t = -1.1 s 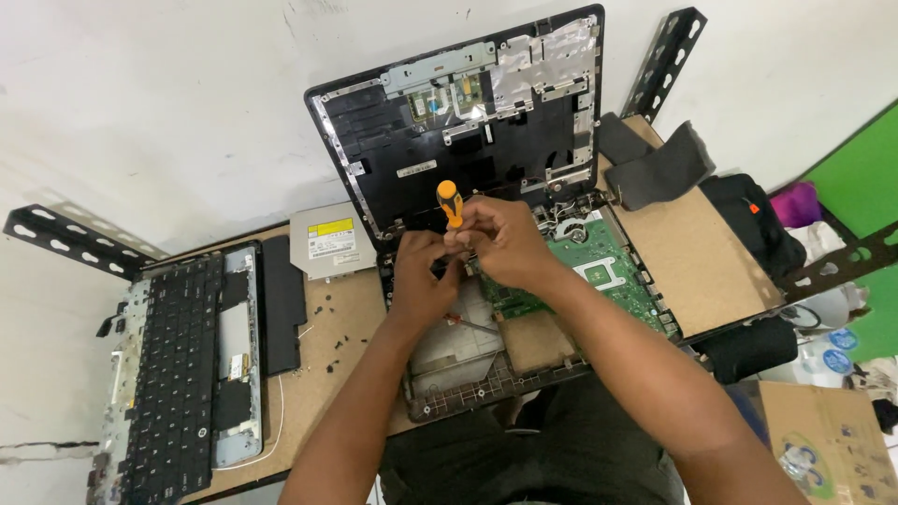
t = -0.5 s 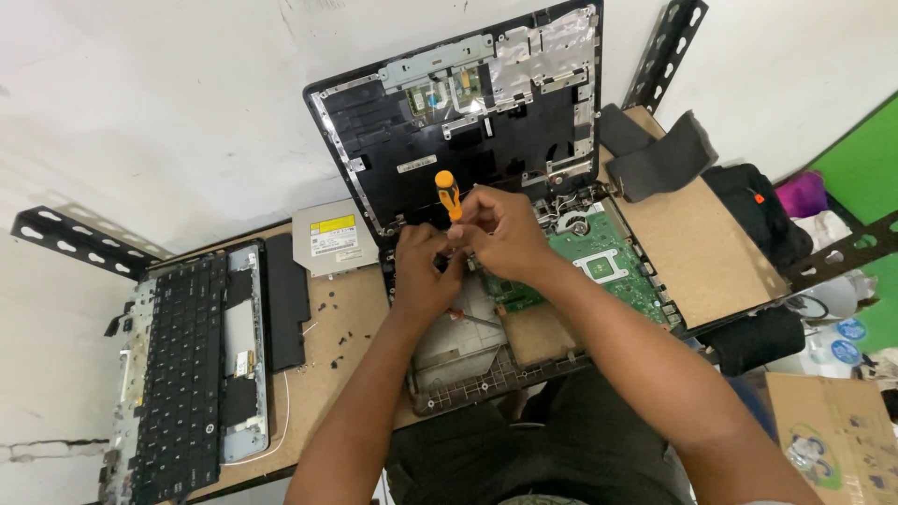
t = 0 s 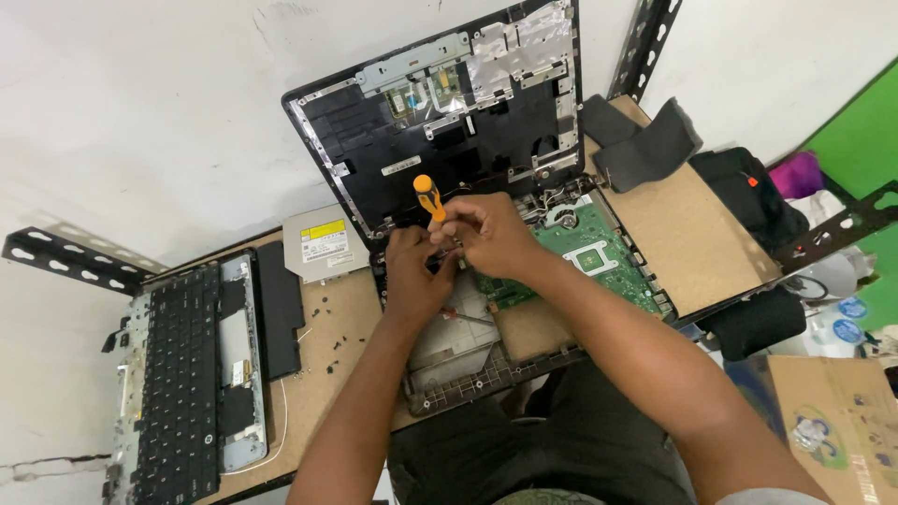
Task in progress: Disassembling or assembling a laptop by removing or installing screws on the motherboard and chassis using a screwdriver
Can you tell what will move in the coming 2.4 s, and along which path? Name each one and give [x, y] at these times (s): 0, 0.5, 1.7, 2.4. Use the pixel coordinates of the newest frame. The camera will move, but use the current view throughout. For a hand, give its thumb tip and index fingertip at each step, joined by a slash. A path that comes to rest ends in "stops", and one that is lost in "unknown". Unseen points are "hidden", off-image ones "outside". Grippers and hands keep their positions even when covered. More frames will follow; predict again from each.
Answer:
right hand: [441, 224]/[431, 235] [444, 226]/[433, 244] [433, 223]/[440, 216] [440, 220]/[436, 225]

